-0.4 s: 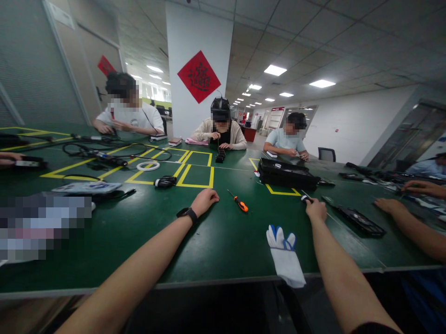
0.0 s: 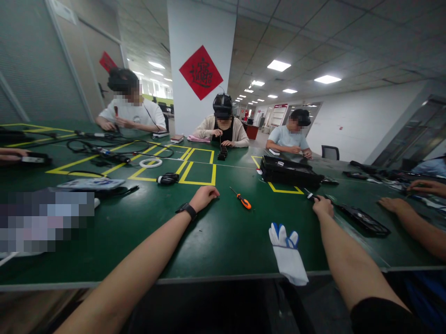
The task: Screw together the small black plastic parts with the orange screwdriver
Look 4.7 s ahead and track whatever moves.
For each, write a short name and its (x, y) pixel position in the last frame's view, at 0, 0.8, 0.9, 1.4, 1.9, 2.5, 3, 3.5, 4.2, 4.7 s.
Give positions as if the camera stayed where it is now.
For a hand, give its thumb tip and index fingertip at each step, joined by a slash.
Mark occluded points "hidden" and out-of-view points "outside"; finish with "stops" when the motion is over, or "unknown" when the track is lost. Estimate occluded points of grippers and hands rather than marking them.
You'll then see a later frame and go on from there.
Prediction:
left hand: (217, 196)/(219, 197) (216, 195)/(219, 194) (216, 195)/(220, 193) (223, 192)/(222, 187) (223, 195)/(222, 185) (223, 194)/(222, 184) (227, 200)/(231, 199) stops
right hand: (316, 199)/(319, 197) (228, 199)/(229, 192) (226, 201)/(224, 192) (221, 195)/(221, 191) (223, 193)/(223, 192) (223, 194)/(222, 193) (277, 187)/(277, 187) (322, 199)/(321, 198) stops

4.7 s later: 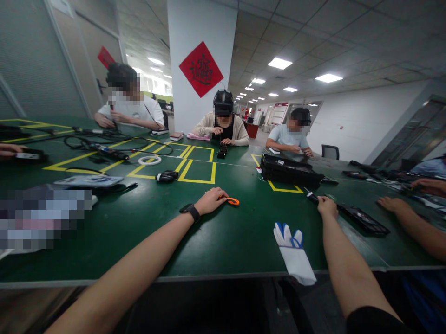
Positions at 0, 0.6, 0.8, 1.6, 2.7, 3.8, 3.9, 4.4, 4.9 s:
orange and black screwdriver: (231, 200) (231, 200) (231, 200) (228, 193) stops
small black plastic part: (166, 178) (166, 178) (166, 178) (168, 178) (193, 179) (203, 183) (203, 183) (205, 183) (207, 184)
left hand: (227, 199)/(229, 199) (227, 199)/(229, 198) (227, 200)/(229, 199) (173, 180)/(165, 176) (200, 182)/(196, 179) (209, 187)/(209, 182) (209, 187)/(209, 180) (212, 186)/(212, 183) (214, 188)/(212, 185)
right hand: (319, 197)/(319, 199) (322, 191)/(325, 191) (288, 175)/(286, 176) (228, 197)/(230, 195) (231, 191)/(228, 194) (226, 194)/(224, 195) (226, 194)/(224, 195) (229, 191)/(225, 193) (229, 190)/(227, 195)

